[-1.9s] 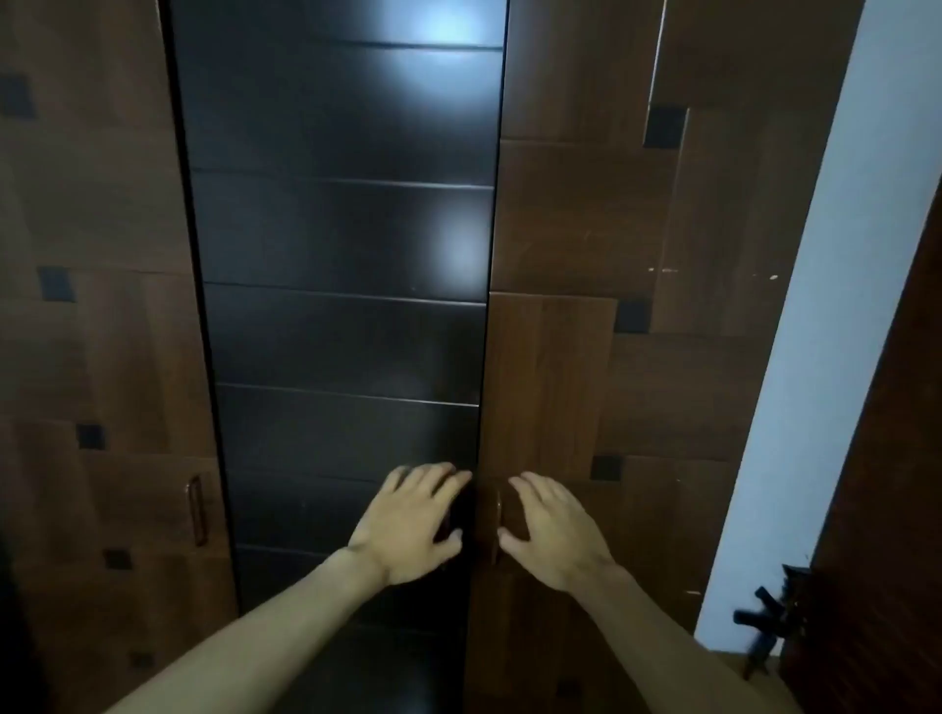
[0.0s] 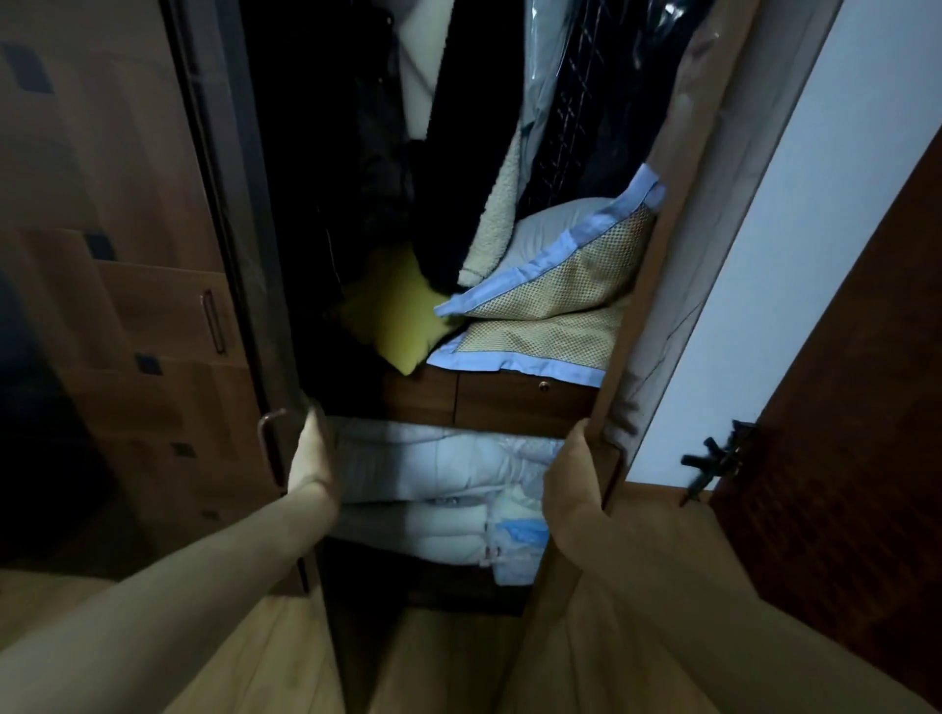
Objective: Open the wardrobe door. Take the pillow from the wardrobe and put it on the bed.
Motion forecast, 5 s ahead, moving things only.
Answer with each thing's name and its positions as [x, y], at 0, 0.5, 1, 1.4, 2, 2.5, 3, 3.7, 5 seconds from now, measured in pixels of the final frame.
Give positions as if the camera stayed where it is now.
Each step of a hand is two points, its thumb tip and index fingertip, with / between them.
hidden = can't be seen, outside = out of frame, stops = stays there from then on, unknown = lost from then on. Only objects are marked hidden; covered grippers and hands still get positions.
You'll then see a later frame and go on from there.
woven beige pillow with blue trim: [548, 294] [548, 294] [548, 294] [548, 294] [579, 271] [572, 257] [566, 261] [606, 398] hidden

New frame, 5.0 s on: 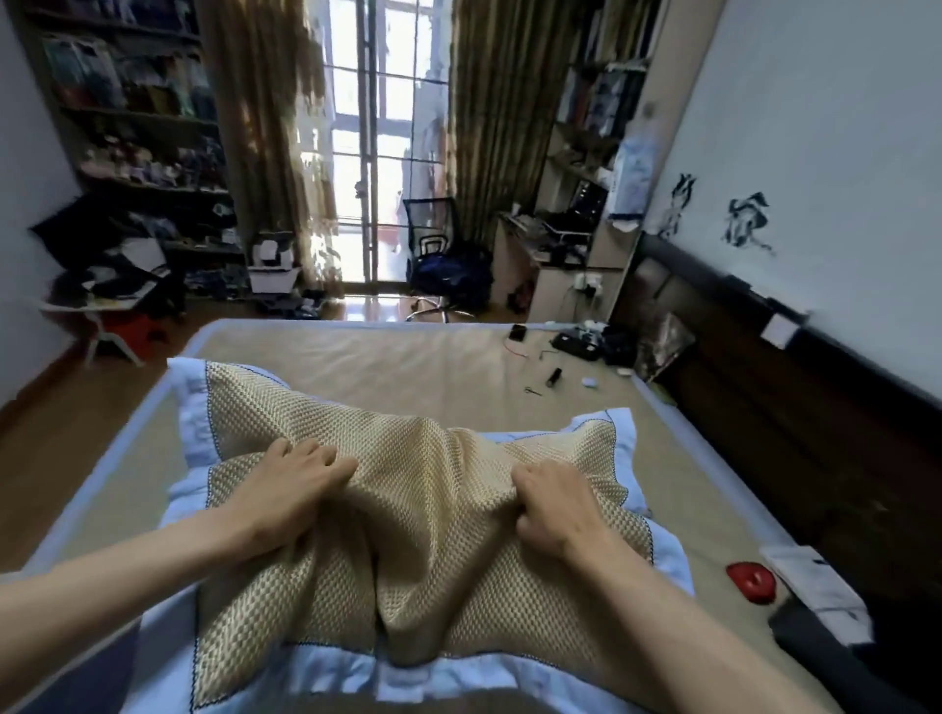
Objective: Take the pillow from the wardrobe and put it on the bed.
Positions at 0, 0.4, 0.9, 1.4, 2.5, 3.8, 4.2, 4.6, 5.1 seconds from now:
woven beige pillow with blue trim: [419, 537] [560, 438] [624, 375] [752, 382] [697, 396] [685, 434] [682, 445] [678, 439] [678, 439]
left hand: [322, 482]/[347, 472] [493, 375]/[509, 370] [578, 318]/[591, 315] [698, 316]/[707, 313] [667, 363]/[674, 360] [700, 404]/[707, 398] [677, 386]/[675, 381] [680, 417]/[689, 409] [703, 446]/[716, 436]
right hand: [530, 511]/[525, 497] [682, 460]/[678, 452] [750, 435]/[747, 427] [865, 448]/[869, 445] [764, 434]/[757, 427] [730, 432]/[750, 434] [765, 477]/[787, 488] [710, 470]/[734, 472] [748, 515]/[758, 518]

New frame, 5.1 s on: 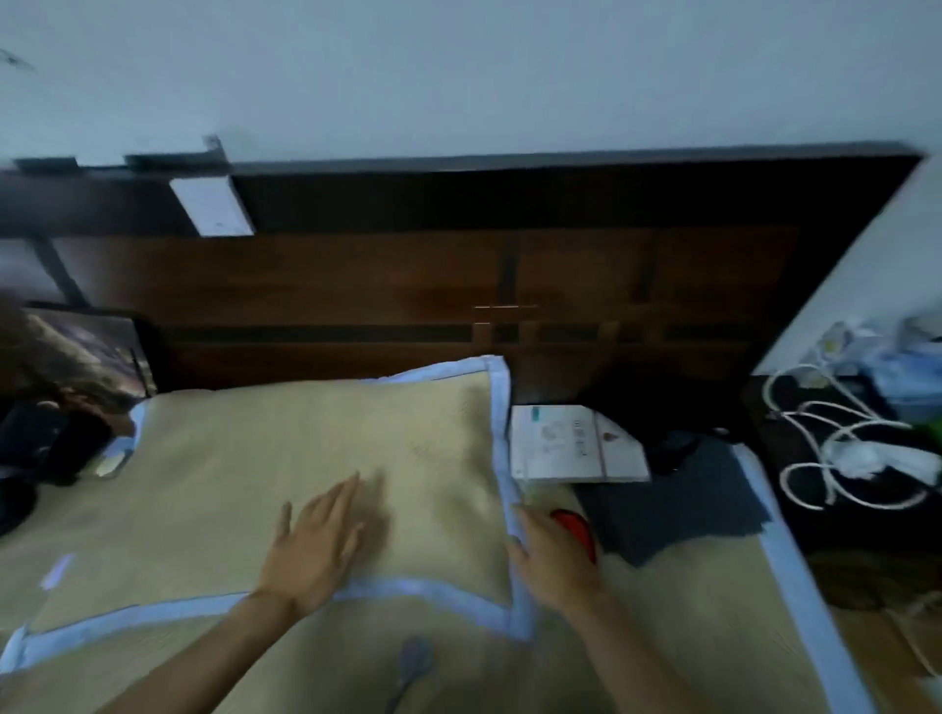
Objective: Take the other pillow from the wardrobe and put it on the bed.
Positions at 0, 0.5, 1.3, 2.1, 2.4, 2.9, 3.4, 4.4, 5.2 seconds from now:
left hand: [358, 522]/[349, 475] outside unknown

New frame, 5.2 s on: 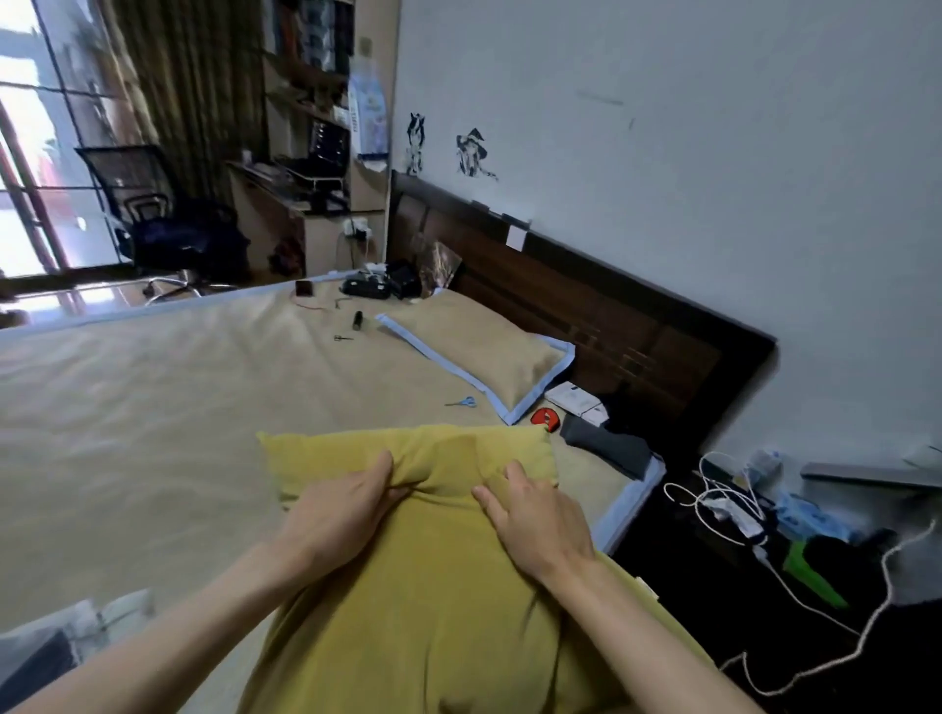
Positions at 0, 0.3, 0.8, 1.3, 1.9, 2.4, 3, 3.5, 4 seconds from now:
yellow pillow: [449, 589] [493, 490] [463, 333] [397, 240] [430, 260] [515, 249] [514, 267] [509, 274] [516, 283]
left hand: [408, 485]/[390, 461] [468, 419]/[447, 414] [465, 303]/[474, 297] [411, 210]/[410, 219] [427, 236]/[430, 241] [481, 237]/[484, 236] [480, 267]/[481, 259] [504, 266]/[502, 251] [458, 307]/[452, 301]
right hand: [474, 484]/[503, 486] [519, 419]/[539, 430] [491, 300]/[504, 290] [416, 227]/[427, 222] [423, 244]/[418, 271] [510, 217]/[511, 230] [518, 254]/[528, 253] [499, 278]/[505, 269] [487, 312]/[495, 296]

